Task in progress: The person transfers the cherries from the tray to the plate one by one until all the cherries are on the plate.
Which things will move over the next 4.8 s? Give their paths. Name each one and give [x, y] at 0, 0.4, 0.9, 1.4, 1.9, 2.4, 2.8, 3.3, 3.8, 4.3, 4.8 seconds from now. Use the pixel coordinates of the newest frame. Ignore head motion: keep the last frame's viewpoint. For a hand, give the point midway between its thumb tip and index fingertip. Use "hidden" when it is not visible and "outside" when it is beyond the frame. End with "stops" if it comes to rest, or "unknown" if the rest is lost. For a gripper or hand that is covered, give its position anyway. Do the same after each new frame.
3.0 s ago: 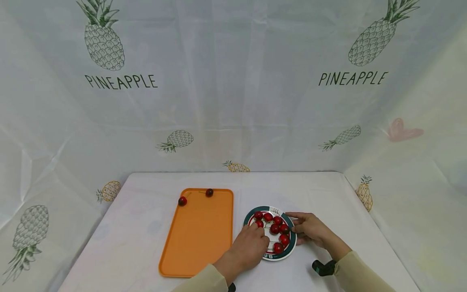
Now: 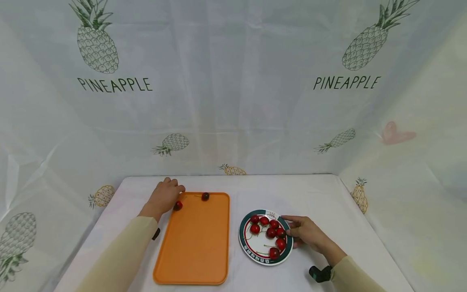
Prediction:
dark red cherry: [205, 196] [205, 196] [205, 196] [205, 196] [205, 196] [206, 196] [206, 194] [210, 190] [220, 194] [238, 207] [260, 230]
left hand: [180, 196] [193, 196] [199, 199] [198, 199] [196, 198] [194, 198] [194, 195] [195, 192] [205, 194] [224, 205] [247, 227]

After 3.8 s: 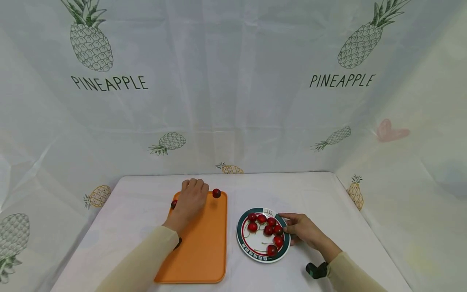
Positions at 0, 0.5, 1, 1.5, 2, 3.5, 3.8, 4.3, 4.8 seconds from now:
dark red cherry: [217, 193] [235, 206] [258, 228] [264, 238] [263, 240] [262, 245] stops
red cherry: [174, 204] [174, 204] [174, 204] [174, 204] [174, 204] hidden hidden hidden [182, 199]
left hand: [202, 193] [222, 204] [244, 226] [252, 235] [253, 235] [181, 201] [181, 204] [186, 207] [186, 214]

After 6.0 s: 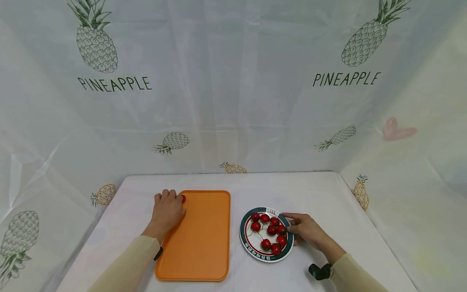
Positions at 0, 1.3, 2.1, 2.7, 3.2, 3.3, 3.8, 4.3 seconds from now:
red cherry: [182, 199] [185, 198] [201, 194] [222, 198] [242, 206] [246, 209] [263, 224] [266, 231]
left hand: [179, 209] [174, 206] [185, 197] [206, 201] [227, 208] [232, 212] [249, 225] [253, 231]

